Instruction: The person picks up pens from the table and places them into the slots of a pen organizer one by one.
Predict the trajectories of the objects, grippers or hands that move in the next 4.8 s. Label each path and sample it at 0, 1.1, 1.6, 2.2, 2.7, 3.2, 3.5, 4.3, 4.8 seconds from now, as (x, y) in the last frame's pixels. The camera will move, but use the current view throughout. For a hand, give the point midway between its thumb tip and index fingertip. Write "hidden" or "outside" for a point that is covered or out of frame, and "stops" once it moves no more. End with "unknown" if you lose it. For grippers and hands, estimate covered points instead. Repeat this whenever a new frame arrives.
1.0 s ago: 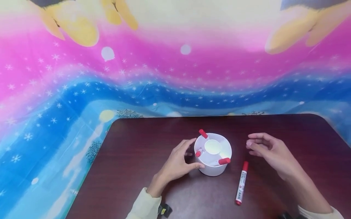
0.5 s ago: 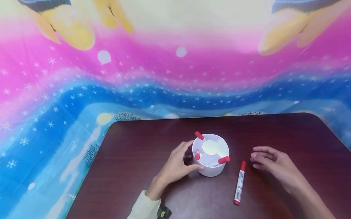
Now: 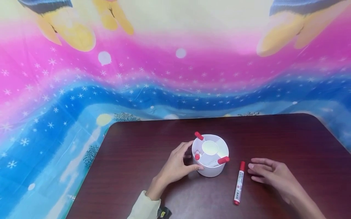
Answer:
white marker with red cap: (240, 182) (240, 183) (241, 184) (241, 183) (241, 175) (242, 165) (244, 161) (247, 140) (243, 132)
right hand: (253, 164) (244, 172) (244, 174) (242, 172) (245, 164) (245, 155) (246, 150) (253, 131) (248, 125)

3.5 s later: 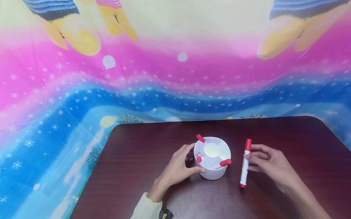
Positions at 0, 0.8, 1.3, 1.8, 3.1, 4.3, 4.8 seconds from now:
white marker with red cap: (246, 163) (249, 142) (244, 134) (242, 133) (232, 139) (228, 141) (222, 144)
right hand: (249, 152) (255, 133) (249, 127) (246, 127) (236, 131) (232, 134) (232, 133)

